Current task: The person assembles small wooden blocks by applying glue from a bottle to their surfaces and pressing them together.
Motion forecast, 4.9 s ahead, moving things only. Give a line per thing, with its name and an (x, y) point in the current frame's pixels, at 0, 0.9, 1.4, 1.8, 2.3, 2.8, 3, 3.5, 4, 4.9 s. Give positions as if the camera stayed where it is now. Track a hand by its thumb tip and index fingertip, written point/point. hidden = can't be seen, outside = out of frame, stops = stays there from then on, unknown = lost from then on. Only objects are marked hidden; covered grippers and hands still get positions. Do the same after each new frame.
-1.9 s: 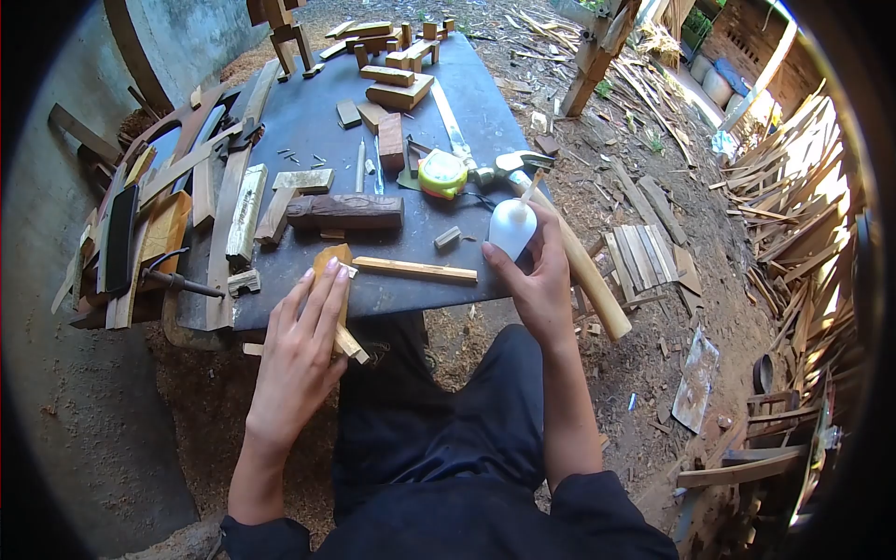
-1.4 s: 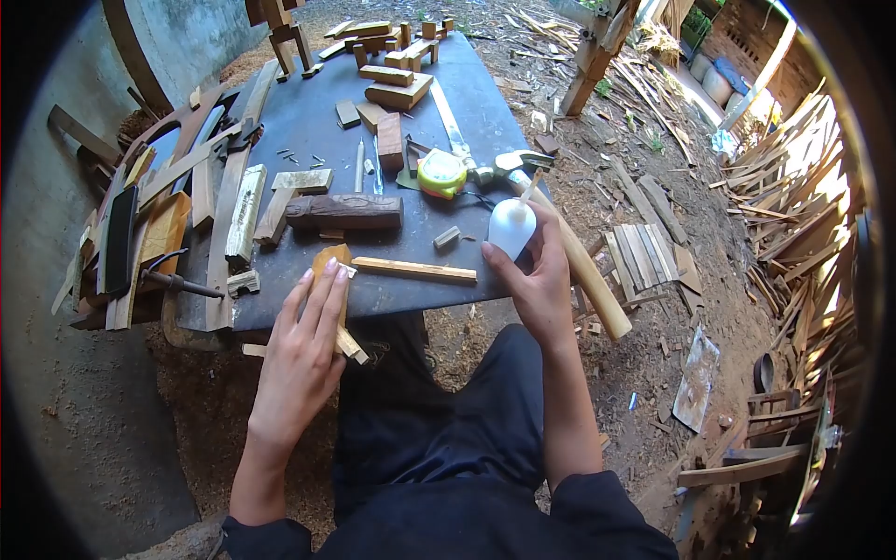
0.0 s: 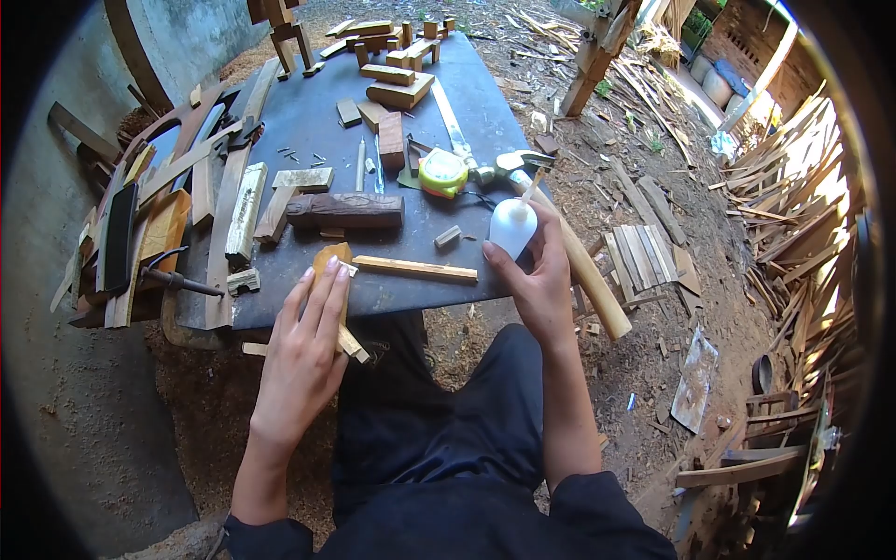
wooden block assembly with legs: (336, 284) (334, 281) (332, 283) (331, 283) (331, 283) (331, 283) (331, 281) (331, 283) (336, 289) (335, 304)
left hand: (327, 350)/(344, 270) (332, 350)/(343, 270) (329, 346)/(342, 270) (329, 344)/(341, 271) (331, 345)/(342, 271) (334, 345)/(343, 270) (335, 346)/(343, 270) (330, 341)/(343, 270) (332, 341)/(344, 270) (341, 349)/(326, 276)

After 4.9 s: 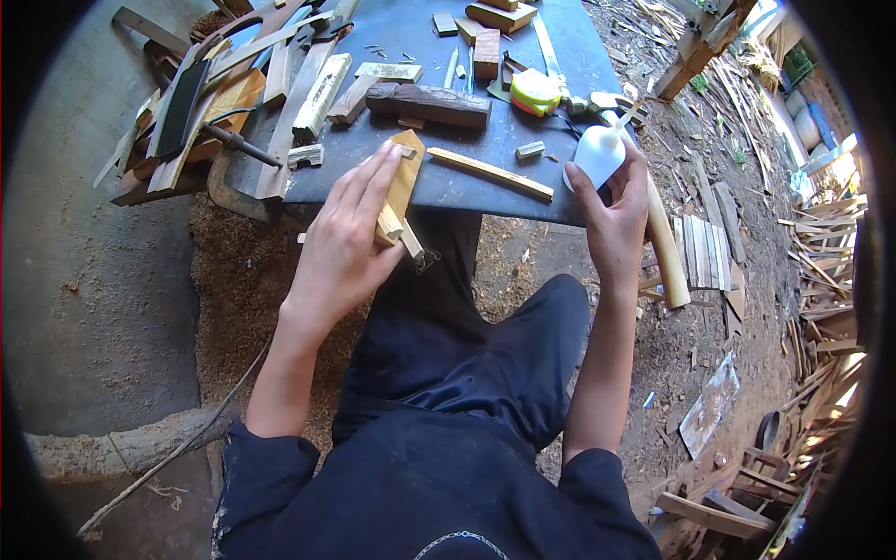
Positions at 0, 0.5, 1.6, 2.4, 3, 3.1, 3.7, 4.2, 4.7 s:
wooden block assembly with legs: (400, 182) (386, 185) (364, 215) (330, 246) (332, 255) (333, 253) (355, 246) (359, 241) (366, 246)
small short wooden piece: (410, 123) (410, 123) (410, 123) (405, 122) (401, 121) (400, 131) (398, 134) (384, 198) (384, 209)
left hand: (394, 233)/(400, 148) (387, 228)/(379, 143) (344, 262)/(353, 191) (300, 294)/(333, 222) (290, 298)/(341, 229) (293, 296)/(343, 228) (318, 286)/(359, 225) (328, 274)/(365, 214) (331, 283)/(373, 219)
right hand: (570, 166)/(606, 139) (570, 165)/(606, 137) (600, 220)/(649, 203) (404, 130)/(414, 118) (402, 121)/(412, 119) (401, 124)/(410, 122) (396, 144)/(406, 134) (392, 214)/(386, 191) (392, 227)/(381, 200)

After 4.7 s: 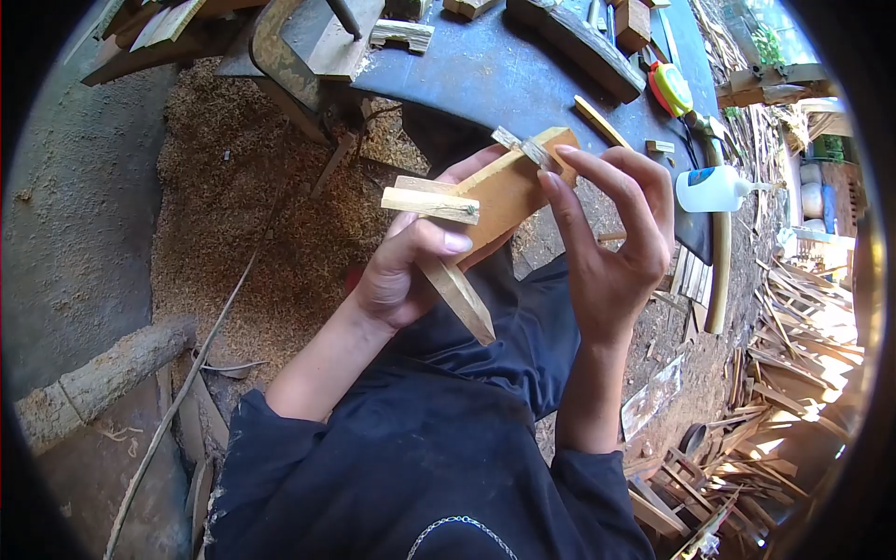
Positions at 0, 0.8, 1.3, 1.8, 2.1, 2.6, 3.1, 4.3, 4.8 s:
wooden block assembly with legs: (500, 193) (514, 215) (534, 223) (557, 255) (574, 291) (560, 226) (549, 184) stops
small short wooden piece: (536, 154) (560, 177) (591, 197) (634, 266) (649, 319) (629, 197) (592, 129) (583, 123) (590, 125)
left hand: (463, 243)/(491, 152) (481, 267)/(503, 161) (512, 290)/(517, 165) (539, 362)/(540, 180) (529, 383)/(558, 223) (548, 290)/(537, 160) (541, 226)/(537, 144) (471, 207)/(468, 159) (484, 279)/(511, 167)
right hand: (551, 184)/(568, 152) (548, 205)/(577, 178) (562, 220)/(598, 194) (595, 272)/(668, 200) (606, 315)/(648, 206) (601, 211)/(645, 154) (587, 152)/(595, 128) (581, 143)/(586, 122) (583, 139)/(587, 120)

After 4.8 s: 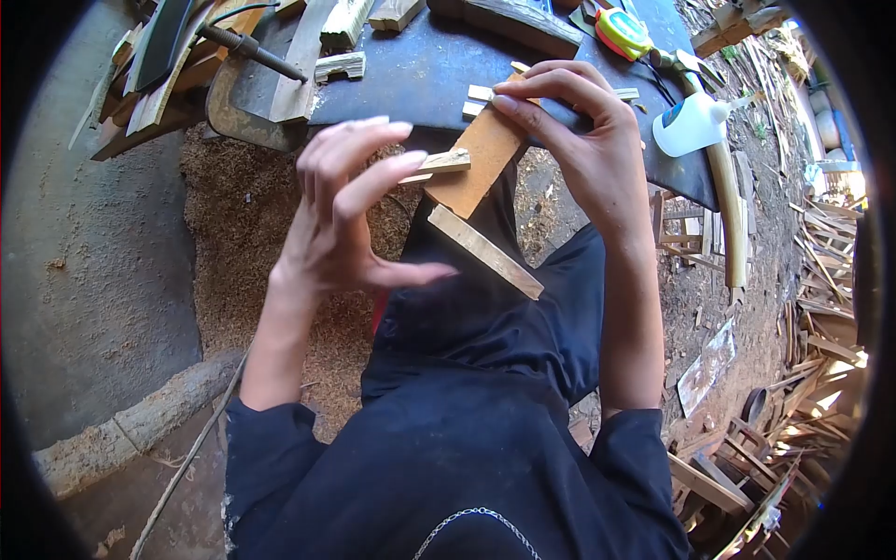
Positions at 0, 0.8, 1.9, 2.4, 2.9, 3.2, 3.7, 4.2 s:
wooden block assembly with legs: (479, 158) (490, 136) (478, 151) (478, 149) (483, 140) stops
white plastic glue bottle: (690, 126) (690, 126) (690, 126) (690, 126) (690, 126) (690, 126) (689, 120) (636, 121)
small short wooden piece: (482, 94) (477, 97) (481, 88) (486, 84) (493, 83) stops
left hand: (447, 266)/(414, 158) (453, 221)/(506, 179) (414, 184)/(481, 94) (396, 185)/(464, 97) (400, 176)/(461, 98) (392, 183)/(467, 95) (389, 185)/(472, 92) (397, 187)/(470, 97)
right hand: (504, 110)/(506, 89) (508, 113)/(506, 91) (507, 102)/(507, 80) (509, 102)/(510, 78) (587, 103)/(593, 73) (700, 137)/(755, 138) (659, 126)/(688, 105) (637, 144)/(642, 82)

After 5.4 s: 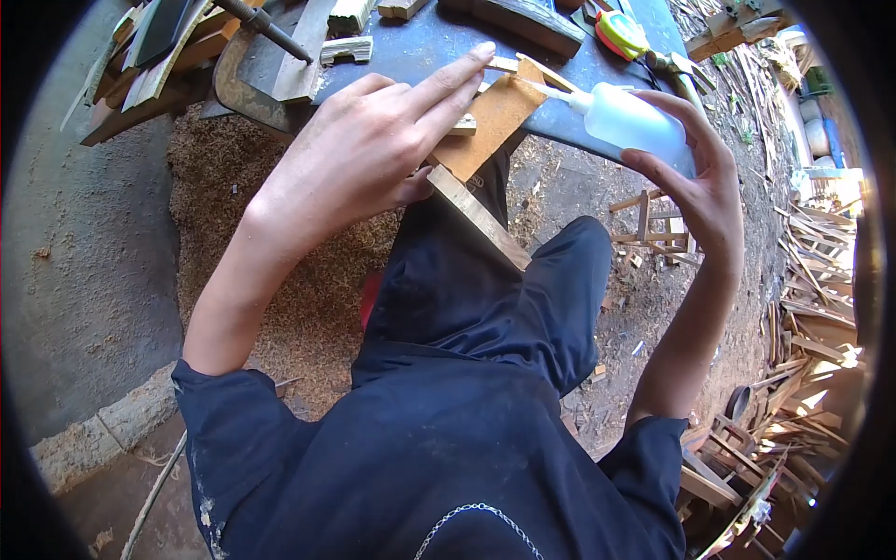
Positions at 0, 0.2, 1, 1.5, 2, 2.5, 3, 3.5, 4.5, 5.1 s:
white plastic glue bottle: (633, 122) (638, 120) (645, 120) (647, 117) (650, 112) (652, 107) (652, 117) (672, 111) (682, 113) (684, 103)
left hand: (399, 165)/(478, 80) (400, 165)/(479, 81) (412, 150)/(481, 84) (408, 145)/(480, 83) (407, 155)/(478, 86) (407, 153)/(480, 85) (414, 142)/(480, 86) (409, 139)/(482, 79) (409, 140)/(485, 80) (416, 137)/(479, 80)
right hand: (625, 157)/(638, 98) (631, 152)/(643, 96) (641, 151)/(650, 94) (643, 140)/(650, 96) (645, 128)/(650, 100) (648, 120)/(653, 91) (659, 123)/(654, 104) (679, 119)/(681, 104) (653, 117)/(703, 110) (525, 80)/(526, 62)

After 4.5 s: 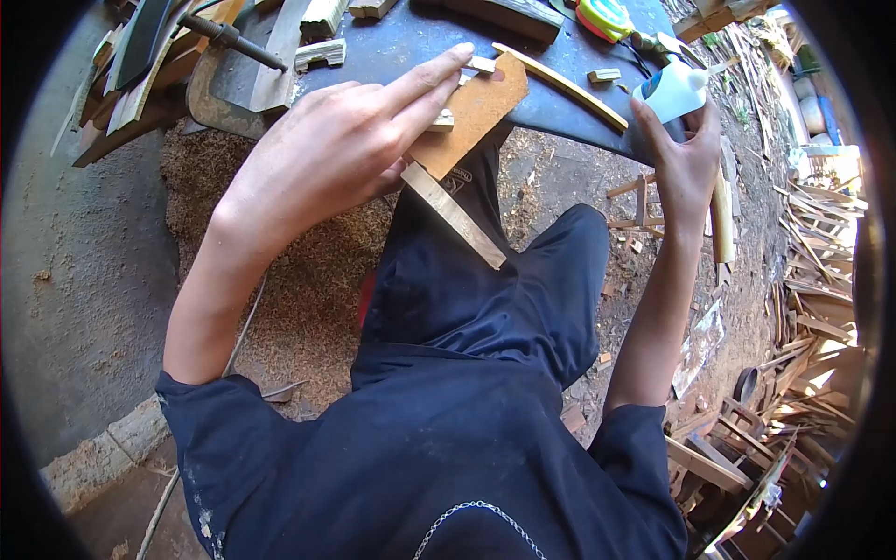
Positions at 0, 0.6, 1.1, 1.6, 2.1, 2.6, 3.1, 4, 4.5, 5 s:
small short wooden piece: (482, 64) (474, 62) (471, 60) (467, 58) (466, 61) (462, 62) (461, 66) (469, 62) (465, 67) (460, 73)
left hand: (385, 141)/(456, 73) (392, 138)/(450, 74) (389, 131)/(442, 67) (390, 129)/(435, 69) (399, 133)/(436, 71) (385, 141)/(426, 77) (392, 144)/(427, 81) (401, 167)/(356, 78) (428, 182)/(431, 148) (429, 165)/(443, 147)
right hand: (640, 100)/(693, 89) (497, 70)/(498, 52) (494, 73)/(500, 62) (492, 75)/(499, 63) (490, 75)/(500, 66) (481, 76)/(495, 60) (476, 78)/(493, 45) (479, 71)/(493, 56) (474, 74)/(490, 60) (470, 86)/(487, 60)

